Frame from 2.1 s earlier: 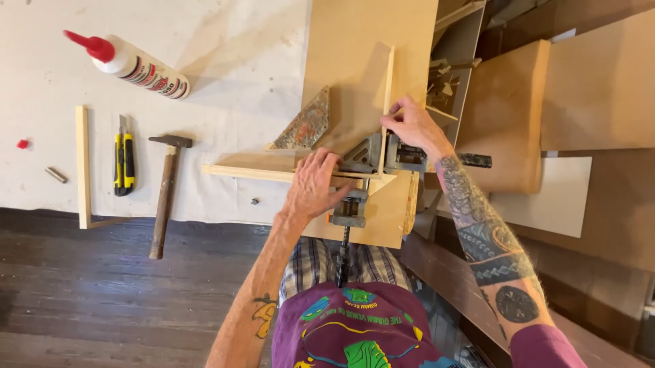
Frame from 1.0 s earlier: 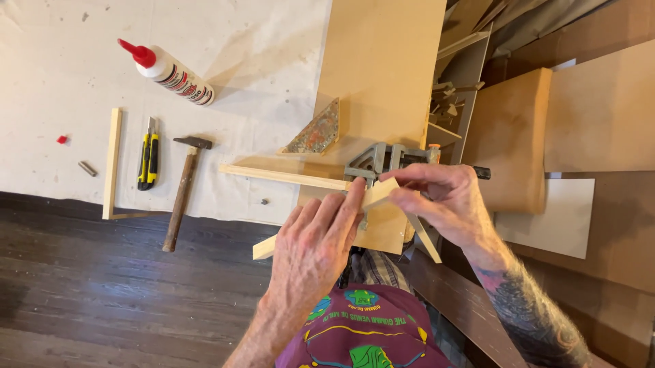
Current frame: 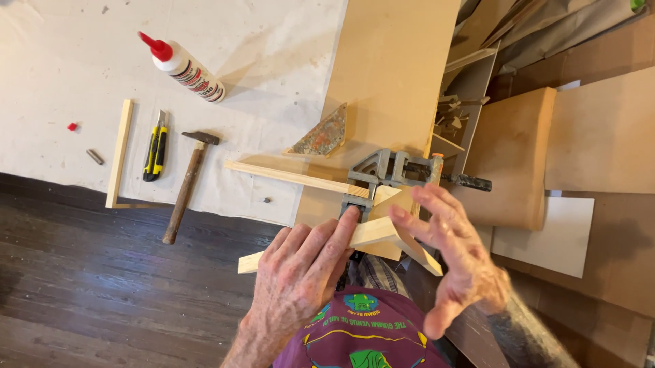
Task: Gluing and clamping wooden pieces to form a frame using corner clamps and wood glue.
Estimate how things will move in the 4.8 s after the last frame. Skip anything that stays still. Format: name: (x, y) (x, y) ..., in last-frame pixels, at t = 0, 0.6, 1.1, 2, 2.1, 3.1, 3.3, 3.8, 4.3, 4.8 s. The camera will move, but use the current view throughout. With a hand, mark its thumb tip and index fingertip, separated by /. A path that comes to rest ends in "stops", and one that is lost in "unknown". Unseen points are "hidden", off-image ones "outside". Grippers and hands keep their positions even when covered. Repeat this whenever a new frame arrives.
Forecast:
L-shaped wooden frame piece: (377, 230) (335, 244) (75, 203) (119, 150) stops
yellow and black utility knife: (156, 150) (156, 150) (156, 150) (156, 150) (160, 145) (410, 217) (394, 213) (394, 215) (392, 213) (384, 222)
left hand: (351, 243)/(352, 209) (314, 263)/(312, 228) (59, 259)/(53, 250) (158, 169)/(147, 160) (167, 171)/(155, 156) (359, 207)/(356, 183) stops
right hand: (431, 337)/(438, 223) (402, 206)/(376, 155) (462, 189)/(457, 201) (336, 267)/(316, 306) (341, 259)/(323, 281) (398, 207)/(408, 198) (382, 204)/(388, 191) (386, 210)/(390, 196) (384, 210)/(386, 193) (373, 215)/(374, 199)

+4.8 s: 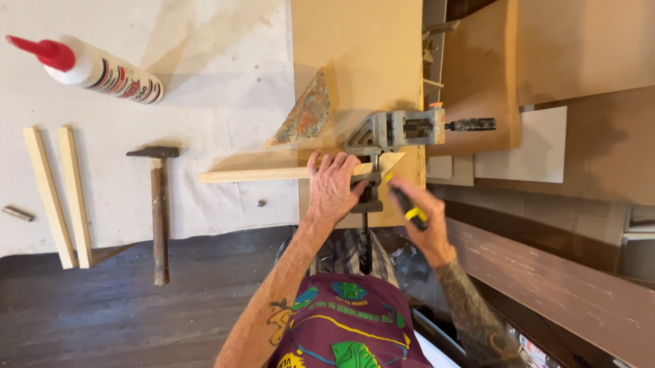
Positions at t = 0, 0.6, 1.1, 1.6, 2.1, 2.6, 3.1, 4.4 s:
L-shaped wooden frame piece: (49, 198) (49, 198) (49, 198) (49, 198) (49, 198) (49, 198) (49, 198) (72, 179)
L-shaped wooden frame piece: (76, 198) (76, 198) (76, 198) (76, 198) (76, 198) (76, 198) (76, 198) (74, 297)
yellow and black utility knife: (406, 204) (425, 202) (427, 223) (356, 250) (304, 265) (156, 229) (138, 191) (115, 195)
left hand: (364, 185)/(355, 169) (362, 185)/(354, 165) (377, 224)/(370, 221) (281, 259)/(293, 262) (212, 295)/(229, 274) (175, 330)/(170, 317) (112, 324)/(131, 306) (87, 235)/(74, 232)
right hand: (389, 197)/(387, 182) (406, 200)/(406, 187) (422, 220)/(416, 201) (358, 245)/(348, 225) (291, 271)/(282, 254) (169, 243)/(164, 218) (145, 192)/(131, 189) (73, 247)/(84, 227)

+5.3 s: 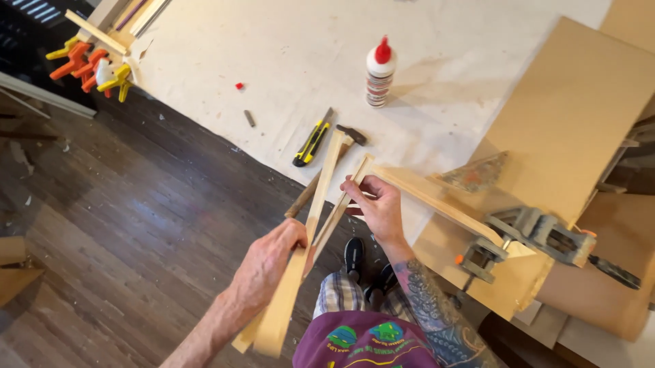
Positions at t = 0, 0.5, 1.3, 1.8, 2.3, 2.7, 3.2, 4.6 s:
L-shaped wooden frame piece: (305, 240) (338, 267) (364, 272) (375, 272) (363, 248) (359, 239) stops
L-shaped wooden frame piece: (330, 225) (358, 260) (358, 305) (389, 290) (374, 261) (368, 249) (368, 249) (361, 249)
left hand: (312, 247)/(303, 250) (346, 272)/(339, 267) (438, 245)/(443, 210) (440, 252)/(458, 223) (438, 232)/(451, 210) (439, 225)/(453, 201) (434, 229)/(449, 206) (437, 249)/(453, 225)
right hand: (346, 183)/(346, 187) (386, 185)/(388, 185) (447, 219)/(447, 218) (479, 221)/(477, 217) (461, 210)/(464, 204) (454, 205)/(463, 199) (460, 207)/(468, 198) (468, 248)/(463, 213)

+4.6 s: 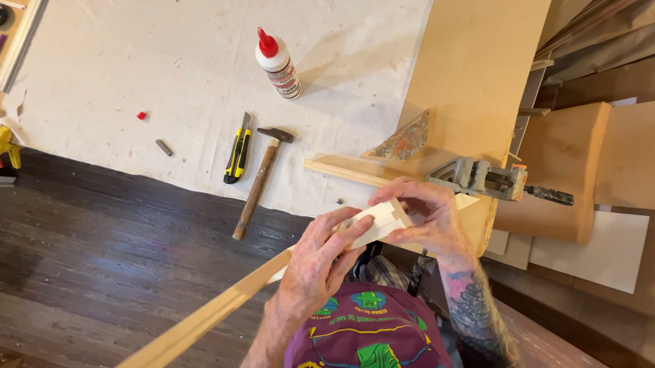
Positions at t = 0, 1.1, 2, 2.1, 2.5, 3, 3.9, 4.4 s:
L-shaped wooden frame piece: (285, 259) (259, 250) (254, 256) (243, 256) (184, 286) (189, 289) (247, 288) (249, 291)
L-shaped wooden frame piece: (276, 277) (264, 262) (258, 268) (248, 268) (186, 300) (193, 300) (234, 310) (235, 314)
white glue bottle with red nozzle: (277, 66) (277, 66) (277, 66) (277, 66) (277, 66) (355, 83) (432, 120) (442, 123)
left hand: (361, 246)/(367, 219) (342, 211)/(339, 193) (336, 214)/(330, 196) (325, 210)/(319, 195) (259, 243)/(244, 231) (271, 240)/(258, 227) (343, 257)/(336, 232) (347, 261)/(341, 236)
right hand: (386, 239)/(378, 201) (342, 204)/(354, 189) (342, 202)/(346, 190) (342, 180)/(336, 180) (321, 74)/(273, 76) (364, 69)/(349, 69) (451, 126)/(425, 94) (459, 128)/(431, 95)

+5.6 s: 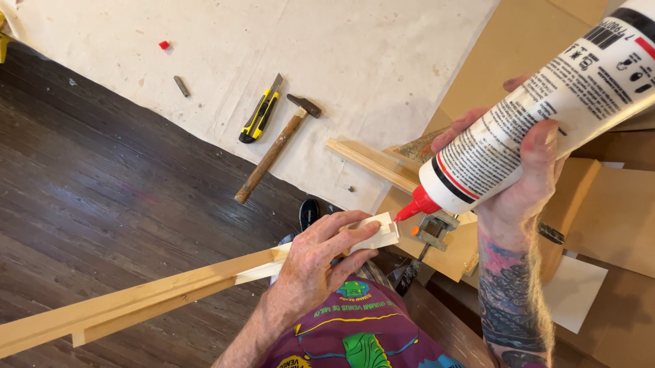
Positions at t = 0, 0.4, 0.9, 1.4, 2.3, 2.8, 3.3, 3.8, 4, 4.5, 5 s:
L-shaped wooden frame piece: (266, 257) (249, 254) (193, 263) (213, 248) (309, 277) (311, 290) (311, 290) (313, 290) (313, 290) (299, 293) (297, 293)
L-shaped wooden frame piece: (248, 276) (230, 273) (173, 285) (192, 268) (291, 297) (293, 310) (293, 309) (294, 310) (294, 308) (298, 315) (299, 314)
white glue bottle with red nozzle: (537, 118) (494, 45) (357, 25) (340, 30) stops
left hand: (370, 250)/(375, 224) (355, 242)/(356, 217) (287, 230)/(283, 207) (311, 231)/(310, 209) (409, 297)/(419, 271) (413, 312)/(426, 283) (417, 314)/(430, 284) (420, 314)/(432, 286) (418, 313)/(430, 283) (419, 285)/(426, 263) (417, 280)/(421, 260)
right hand: (537, 131)/(507, 90) (472, 48)/(478, 12) (355, 47)/(357, 52) (342, 128)/(326, 126) (499, 328)/(450, 286) (503, 321)/(448, 265) (543, 359)/(449, 283) (521, 331)/(447, 262) (528, 349)/(448, 284) (512, 328)/(457, 262) (475, 332)/(444, 256)

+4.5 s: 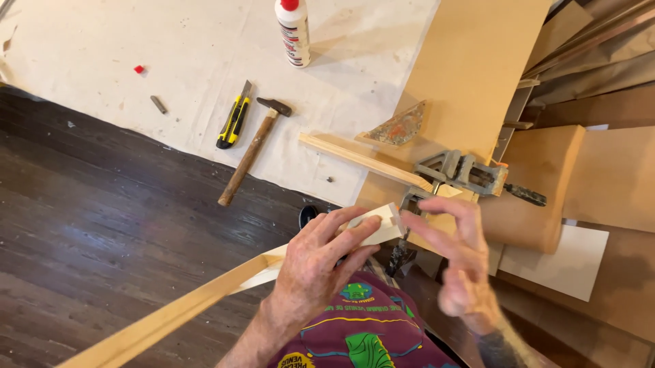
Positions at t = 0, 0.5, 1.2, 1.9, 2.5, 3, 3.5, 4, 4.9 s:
L-shaped wooden frame piece: (256, 264) (254, 265) (260, 222) (226, 206) (252, 196) (299, 201) (281, 189) (214, 239) (162, 256)
L-shaped wooden frame piece: (253, 282) (254, 281) (243, 276) (408, 145) (435, 106) (433, 95) stops
left hand: (375, 244)/(375, 221) (372, 241)/(371, 219) (303, 139)/(285, 123) (271, 147)/(257, 124) (326, 210)/(336, 189) (267, 300)/(275, 280) (288, 220)/(273, 185) (329, 221)/(334, 192) (266, 227)/(263, 194)
right hand: (455, 266)/(408, 218) (418, 273)/(389, 211) (306, 223)/(340, 174) (409, 153)/(446, 114) (433, 113)/(464, 88) (352, 112)/(368, 85) (321, 180)/(379, 119) (366, 248)/(358, 191) (333, 64)/(282, 76)

